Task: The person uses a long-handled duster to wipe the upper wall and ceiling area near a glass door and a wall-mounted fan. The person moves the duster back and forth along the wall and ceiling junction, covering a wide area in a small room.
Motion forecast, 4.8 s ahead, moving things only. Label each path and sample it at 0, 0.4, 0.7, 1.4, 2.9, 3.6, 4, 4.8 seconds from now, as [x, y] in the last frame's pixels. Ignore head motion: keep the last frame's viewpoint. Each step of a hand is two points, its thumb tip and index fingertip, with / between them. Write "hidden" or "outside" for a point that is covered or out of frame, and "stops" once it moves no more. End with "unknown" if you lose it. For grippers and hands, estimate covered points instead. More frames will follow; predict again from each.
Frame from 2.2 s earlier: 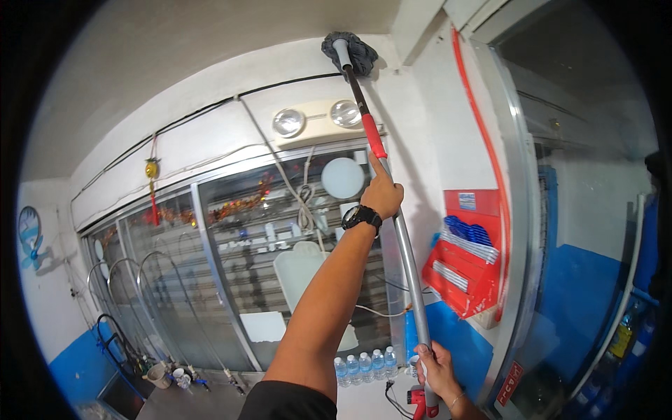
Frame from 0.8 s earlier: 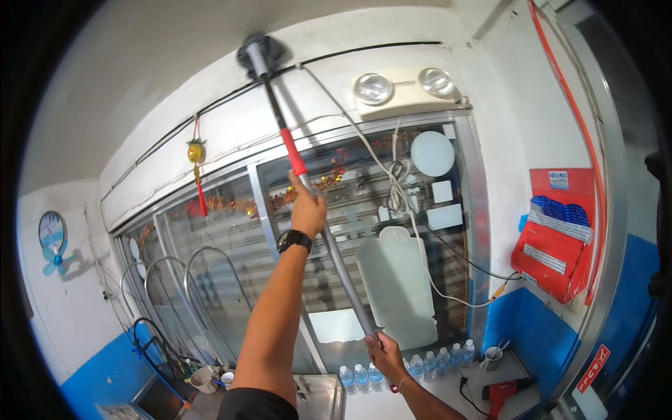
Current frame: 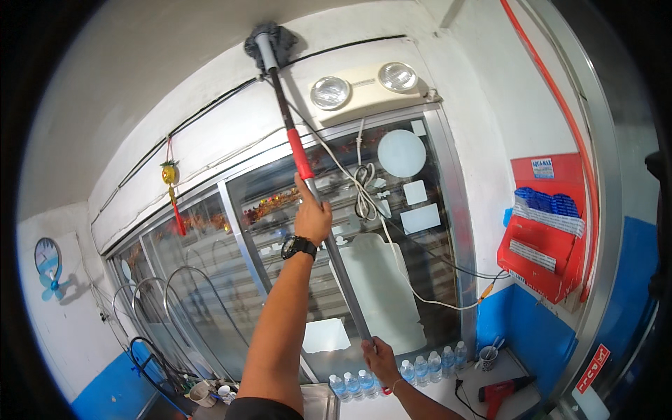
long-handled gray mop duster with red grip: [301, 159] [305, 157] [294, 162] [279, 171] [234, 185] [244, 185] [243, 182] [253, 180]
left hand: [326, 203]/[294, 174] [327, 202]/[295, 173] [319, 205]/[288, 178] [300, 216]/[270, 187] [260, 221]/[230, 201] [267, 224]/[238, 201] [271, 216]/[239, 198] [281, 217]/[247, 194]
right hand: [365, 341]/[367, 351] [368, 338]/[368, 349] [365, 337]/[366, 349] [337, 342]/[338, 352] [311, 342]/[316, 352] [318, 347]/[322, 358] [338, 339]/[342, 350] [339, 347]/[341, 357]

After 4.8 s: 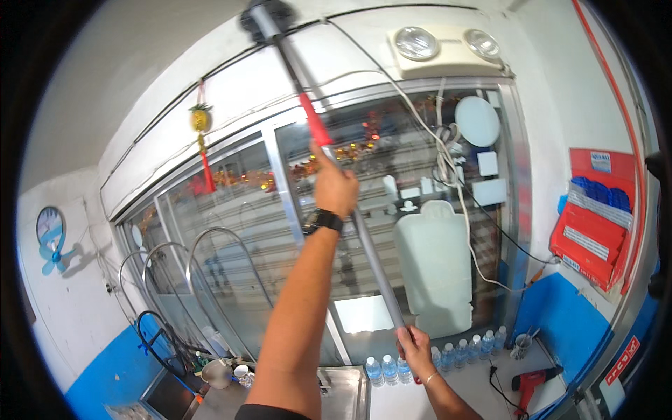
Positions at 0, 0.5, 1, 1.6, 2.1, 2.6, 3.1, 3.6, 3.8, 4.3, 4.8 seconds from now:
long-handled gray mop duster with red grip: [317, 125] [261, 150] [287, 152] [235, 152] [260, 140] [301, 129] [268, 137] [358, 101] [353, 100] [242, 106] [129, 173]
left hand: [345, 172]/[306, 142] [290, 193]/[256, 167] [318, 203]/[278, 174] [265, 182]/[230, 165] [285, 194]/[250, 160] [328, 189]/[290, 148] [300, 186]/[262, 153] [382, 164]/[343, 121] [382, 163]/[342, 118] [295, 170]/[260, 121] [183, 199]/[162, 163]
right hand: [399, 328]/[397, 340] [355, 334]/[355, 343] [373, 351]/[368, 359] [333, 327]/[332, 334] [327, 337]/[322, 345] [354, 357]/[347, 363] [345, 352]/[342, 362] [401, 348]/[391, 357] [406, 349]/[395, 360] [312, 388]/[304, 398] [182, 375]/[186, 385]

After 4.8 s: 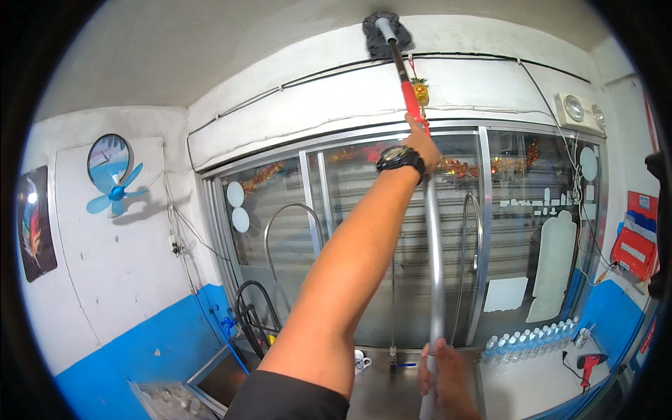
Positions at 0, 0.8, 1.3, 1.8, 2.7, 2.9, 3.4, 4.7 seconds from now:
long-handled gray mop duster with red grip: [413, 106] [314, 132] [279, 138] [293, 121] [320, 130] [329, 136] [281, 149] [326, 210]
left hand: [433, 159]/[402, 114] [339, 170]/[306, 144] [307, 169]/[282, 145] [340, 148]/[313, 128] [345, 166]/[315, 142] [354, 173]/[324, 146] [307, 181]/[285, 158] [341, 257]/[313, 227]
right hand: [442, 342]/[424, 359] [374, 323]/[368, 337] [311, 323]/[312, 334] [341, 355]/[340, 350] [360, 353]/[358, 363] [359, 353]/[358, 361] [310, 332]/[310, 339] [363, 396]/[363, 400]

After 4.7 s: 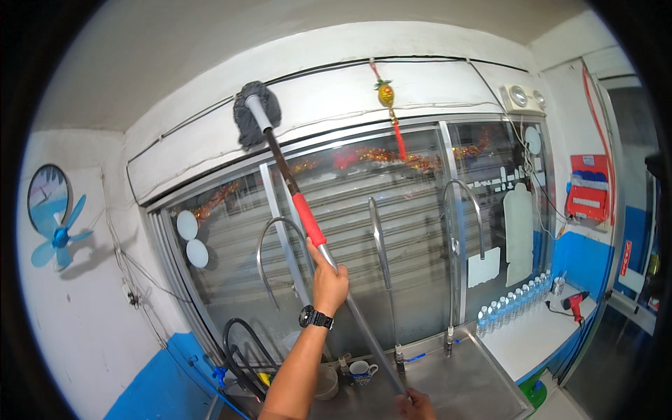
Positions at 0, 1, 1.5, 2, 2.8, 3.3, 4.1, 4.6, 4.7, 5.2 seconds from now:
long-handled gray mop duster with red grip: [310, 222] [302, 218] [345, 210] [324, 214] [279, 230] [261, 209] [212, 233] [218, 252] [222, 248] [249, 247]
left hand: [341, 267]/[304, 241] [331, 263]/[296, 237] [361, 265]/[331, 232] [350, 264]/[317, 235] [312, 273]/[275, 253] [306, 247]/[263, 229] [240, 277]/[211, 252] [238, 293]/[212, 271] [243, 288]/[216, 268] [265, 291]/[237, 267]
right hand: [399, 399]/[398, 403] [387, 391]/[387, 398] [383, 397]/[382, 404] [392, 392]/[391, 401] [386, 393]/[388, 400] [417, 393]/[415, 393] outside [296, 404]/[298, 409] [308, 400]/[311, 406] [321, 397]/[326, 404]

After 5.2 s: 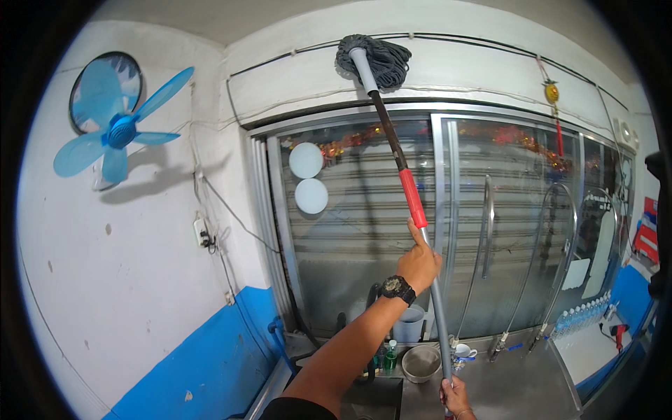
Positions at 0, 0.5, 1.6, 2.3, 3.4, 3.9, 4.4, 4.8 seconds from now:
long-handled gray mop duster with red grip: [414, 199] [321, 185] [295, 170] [296, 168] [348, 194] [315, 192] [313, 196] [361, 186]
left hand: [434, 254]/[404, 219] [357, 224]/[319, 204] [327, 206]/[296, 188] [332, 202]/[297, 186] [380, 237]/[343, 215] [351, 227]/[318, 211] [348, 232]/[317, 215] [396, 227]/[360, 207]
right hand: [443, 379]/[441, 387] [421, 350]/[424, 357] [390, 328]/[395, 335] [402, 321]/[407, 329] [430, 355]/[431, 357] [416, 340]/[423, 341] [406, 343]/[414, 342] [444, 344]/[449, 343]

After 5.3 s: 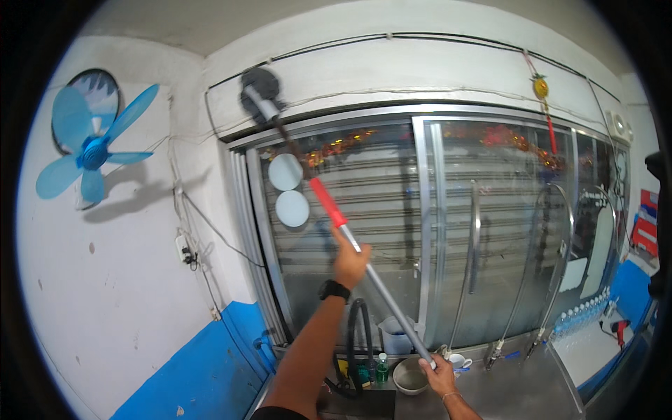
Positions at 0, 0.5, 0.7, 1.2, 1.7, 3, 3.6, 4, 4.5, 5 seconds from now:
long-handled gray mop duster with red grip: [328, 203] [401, 204] [396, 205] [406, 209] [399, 214] [421, 226] [356, 210] [408, 212] [304, 199] [294, 191]
left hand: [366, 244]/[331, 223] [424, 257]/[392, 226] [420, 259]/[389, 226] [433, 261]/[401, 230] [422, 245]/[403, 235] [436, 255]/[422, 245] [376, 234]/[360, 226] [421, 243]/[404, 228] [327, 217]/[312, 214] [315, 206]/[303, 204]
right hand: [421, 361]/[426, 360] [441, 377]/[443, 380] [432, 381]/[433, 384] [447, 384]/[444, 391] [436, 387]/[431, 392] [433, 387]/[425, 400] [409, 375]/[402, 390] [423, 385]/[413, 399] [401, 346]/[403, 360] [400, 332]/[402, 345]

